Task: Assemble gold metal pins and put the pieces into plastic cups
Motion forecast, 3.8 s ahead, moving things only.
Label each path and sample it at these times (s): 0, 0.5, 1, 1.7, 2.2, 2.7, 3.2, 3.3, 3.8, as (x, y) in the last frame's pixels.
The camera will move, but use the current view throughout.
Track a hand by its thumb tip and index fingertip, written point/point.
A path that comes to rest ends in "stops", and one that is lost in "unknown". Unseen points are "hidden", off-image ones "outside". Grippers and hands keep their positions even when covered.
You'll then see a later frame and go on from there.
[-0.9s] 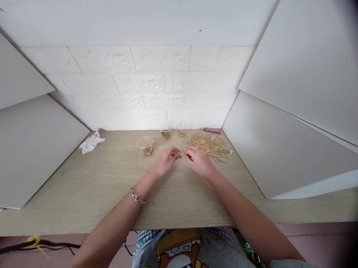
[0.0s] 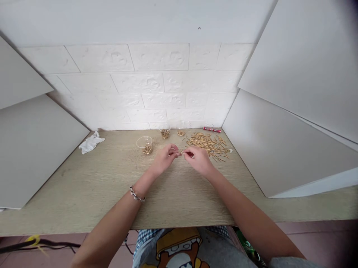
left hand: (179, 154)/(177, 151) (182, 155)/(180, 150) (183, 153)/(184, 159) (178, 151)/(180, 153) stops
right hand: (185, 154)/(182, 155) (184, 150)/(183, 152) (187, 147)/(186, 148) (186, 150)/(184, 151) (185, 151)/(182, 152) stops

